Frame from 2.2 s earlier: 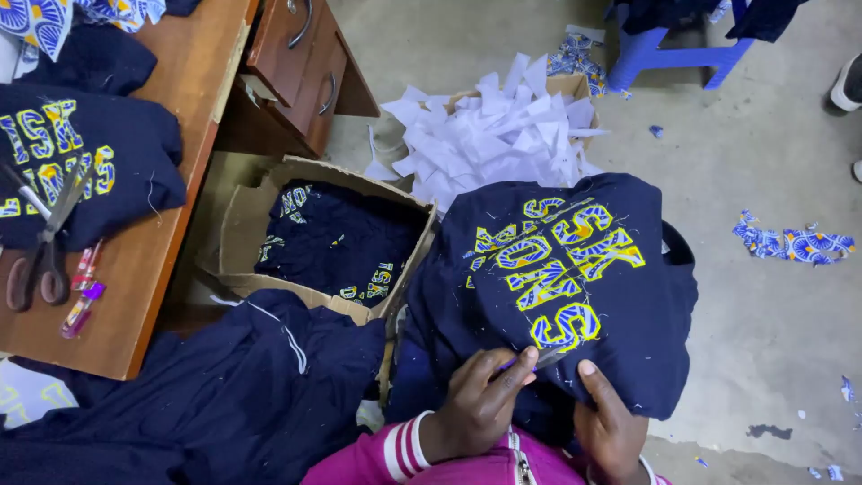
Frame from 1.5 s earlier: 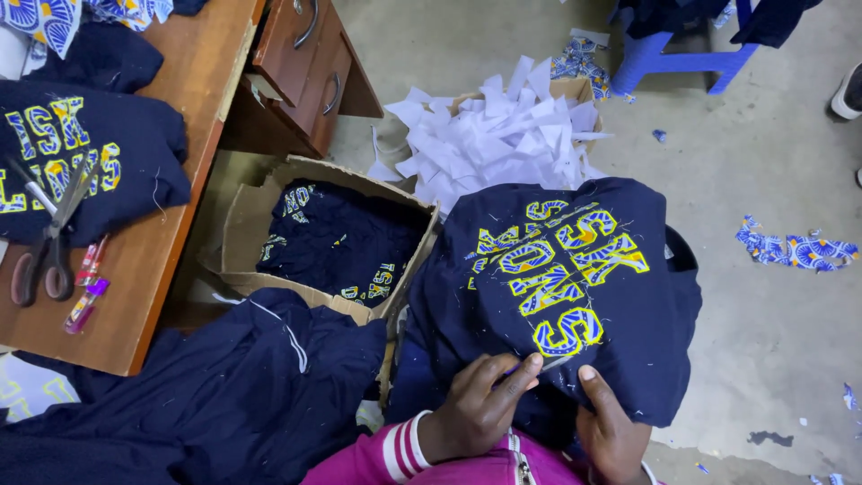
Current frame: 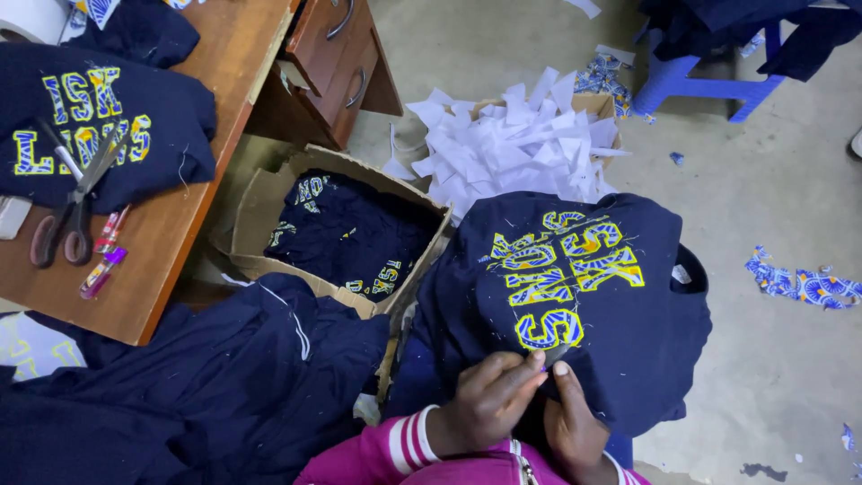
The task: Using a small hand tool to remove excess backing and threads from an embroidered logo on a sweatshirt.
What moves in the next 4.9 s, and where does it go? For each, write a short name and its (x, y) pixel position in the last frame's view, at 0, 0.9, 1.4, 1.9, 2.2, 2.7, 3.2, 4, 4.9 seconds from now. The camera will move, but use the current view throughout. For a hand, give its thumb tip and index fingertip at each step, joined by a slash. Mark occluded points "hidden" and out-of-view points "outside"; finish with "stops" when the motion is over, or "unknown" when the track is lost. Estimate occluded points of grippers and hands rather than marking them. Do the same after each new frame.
navy sweatshirt with embroidered logo: (586, 299) (586, 299) (586, 305) (585, 308) (590, 312) (597, 316) (600, 326) (613, 334) (612, 333)
small purple thread snips: (548, 358) (541, 346) (570, 354) (545, 361) (561, 354) (573, 349) (569, 331) (572, 340) (570, 340)
left hand: (540, 374)/(537, 356) (532, 364)/(529, 338) (550, 362)/(563, 339) (548, 367)/(561, 336) (555, 364)/(561, 328) (562, 356)/(574, 334) (560, 350)/(567, 315) (559, 341)/(573, 325) (555, 338)/(570, 324)
right hand: (566, 388)/(560, 365) (561, 397)/(547, 369) (599, 395)/(617, 361) (604, 366)/(589, 344) (585, 398)/(600, 364) (602, 368)/(580, 344) (606, 396)/(590, 355) (625, 417)/(601, 370) (623, 418)/(591, 373)

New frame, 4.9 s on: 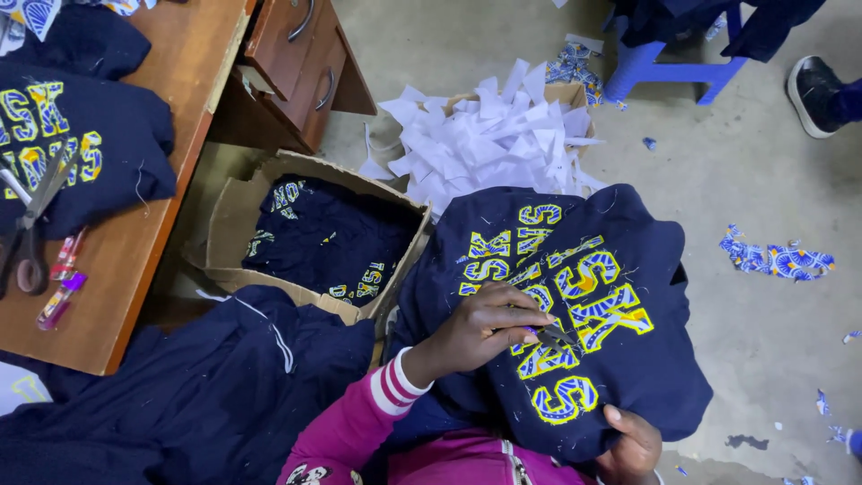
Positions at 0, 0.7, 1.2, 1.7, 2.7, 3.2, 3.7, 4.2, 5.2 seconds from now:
navy sweatshirt with embroidered logo: (593, 323) (589, 325) (589, 325) (589, 325) (579, 321) (567, 326) (618, 304) (589, 326) (584, 319)
small purple thread snips: (550, 335) (545, 340) (542, 347) (558, 351) (550, 385) (474, 328) (500, 425) (521, 417) (553, 405)
left hand: (535, 334)/(549, 320) (536, 339)/(550, 325) (531, 341)/(543, 328) (546, 348)/(561, 338) (540, 381)/(554, 370) (500, 340)/(516, 318) (531, 443)/(563, 434) (484, 304)/(502, 298) (548, 401)/(580, 368)
right hand: (607, 408)/(575, 365) (602, 409)/(573, 357) (598, 402)/(576, 356) (598, 399)/(575, 358) (674, 315)/(669, 295) (614, 335)/(602, 302) (628, 333)/(625, 309) (572, 382)/(602, 384) (608, 361)/(608, 317)

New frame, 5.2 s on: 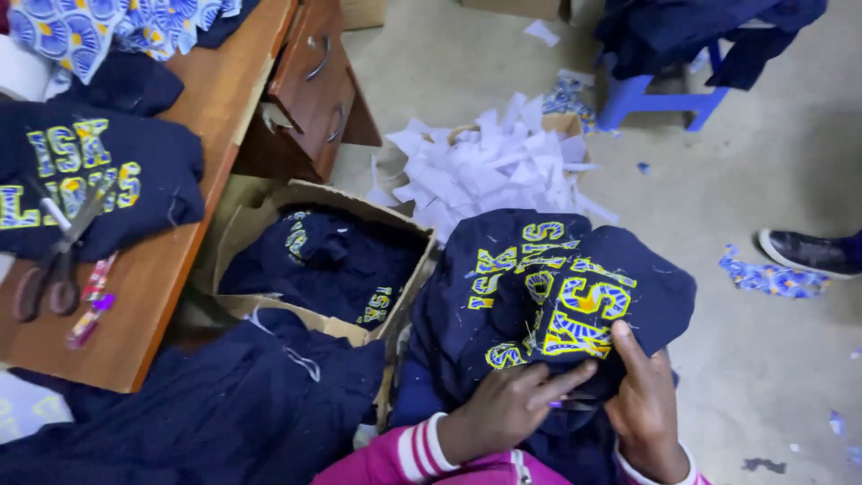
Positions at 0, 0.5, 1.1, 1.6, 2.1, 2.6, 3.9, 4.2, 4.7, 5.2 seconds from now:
navy sweatshirt with embroidered logo: (593, 323) (588, 338) (599, 348) (597, 349) (595, 350) (597, 353) (600, 344) (609, 337) stops
small purple thread snips: (566, 404) (532, 359) (540, 338) (543, 345) (543, 343) (541, 331) (562, 340) (576, 357) (587, 357) (565, 363)
left hand: (560, 402)/(590, 367) (539, 370)/(531, 321) (532, 348)/(539, 322) (532, 349)/(541, 325) (532, 346)/(543, 329) (531, 335)/(540, 312) (549, 346)/(559, 323) (568, 365)/(578, 337) (575, 364)/(585, 340) (565, 378)/(575, 354)
right hand: (616, 364)/(615, 320) (580, 396)/(603, 352) (606, 395)/(611, 329) (608, 398)/(612, 339) (602, 395)/(618, 334) (602, 406)/(611, 343) (608, 384)/(628, 330) (644, 364)/(646, 327) (640, 363)/(644, 326) (639, 353)/(639, 323)

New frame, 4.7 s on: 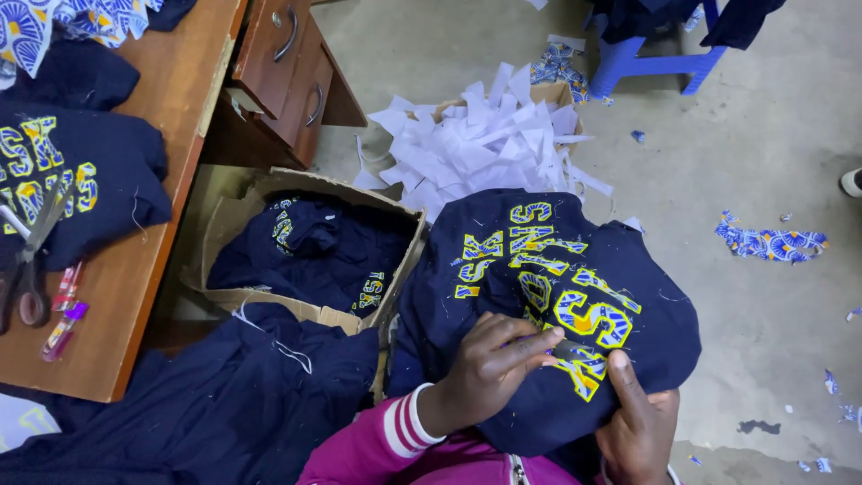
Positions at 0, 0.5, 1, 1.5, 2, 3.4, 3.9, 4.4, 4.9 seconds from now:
small purple thread snips: (563, 350) (540, 359) (543, 360) (556, 365) (552, 362) (569, 365) (570, 370) (569, 355) (571, 353)
left hand: (552, 357)/(559, 334) (541, 373)/(549, 350) (543, 374)/(554, 351) (547, 370)/(557, 352) (541, 367)/(548, 348) (568, 376)/(570, 340) (575, 382)/(573, 344) (557, 360)/(570, 340) (556, 355)/(571, 344)
right hand: (616, 354)/(622, 312) (615, 342)/(616, 310) (609, 345)/(618, 306) (604, 343)/(605, 308) (597, 348)/(609, 316) (624, 345)/(642, 311) (624, 353)/(644, 314) stops

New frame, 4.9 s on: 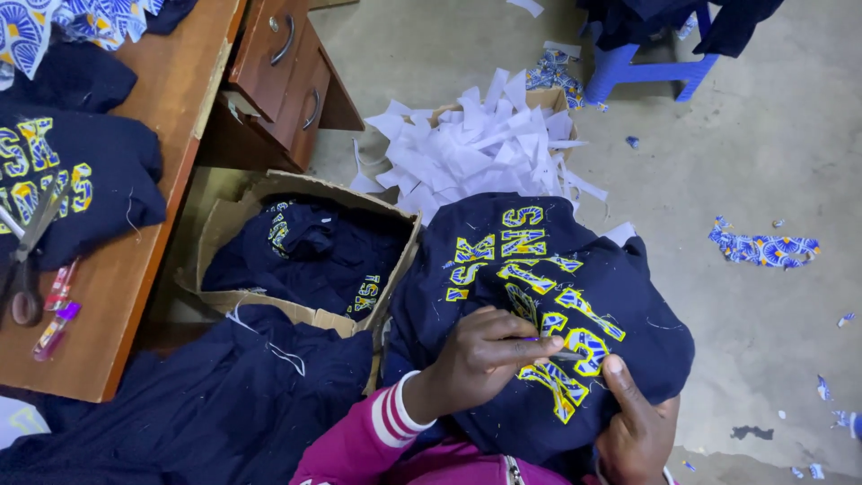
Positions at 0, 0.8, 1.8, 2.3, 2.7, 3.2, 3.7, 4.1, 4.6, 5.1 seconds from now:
small purple thread snips: (560, 353) (567, 350) (574, 345) (593, 333) (587, 327) (595, 340) stops
left hand: (546, 355)/(560, 344) (541, 341)/(571, 343) (563, 346)/(579, 327) (577, 324)/(595, 316) (567, 316)/(585, 316) (580, 329)/(602, 328) (575, 328)/(603, 330) (571, 317)/(601, 327) (572, 320)/(600, 332) (569, 324)/(591, 326)
right hand: (611, 359)/(634, 318) (608, 367)/(631, 321) (643, 347)/(639, 308) (641, 350)/(633, 314) (639, 350)/(634, 319) stops

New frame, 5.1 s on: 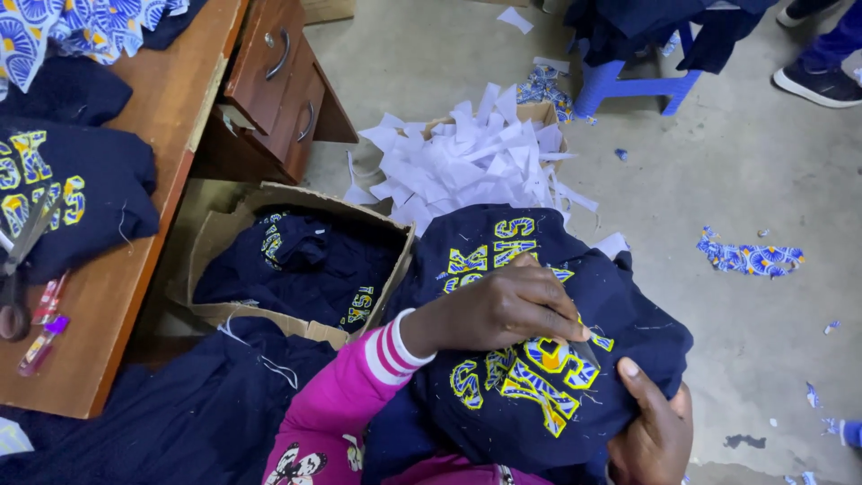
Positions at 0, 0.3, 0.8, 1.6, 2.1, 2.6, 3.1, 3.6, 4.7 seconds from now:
navy sweatshirt with embroidered logo: (559, 350) (559, 357) (560, 332) (529, 311) (515, 313) (519, 314) (520, 321) (518, 317) (533, 328)
small purple thread snips: (582, 349) (542, 321) (485, 317) (503, 365) (507, 358) (515, 352) (520, 345) (524, 340) (532, 347)
left hand: (560, 334)/(582, 336) (538, 333)/(546, 305) (489, 337)/(492, 301) (514, 372)/(511, 324) (502, 373)/(498, 344) (507, 364)/(503, 336) (509, 353)/(518, 330) (506, 347)/(518, 333) (520, 354)/(529, 331)
right hand: (624, 362)/(629, 340) (588, 387)/(583, 335) (628, 327)/(622, 304) (551, 428)/(551, 409) (534, 418)/(548, 356) (535, 423)/(543, 354) (537, 427)/(552, 378) outside/(528, 443) (581, 413)/(587, 373)

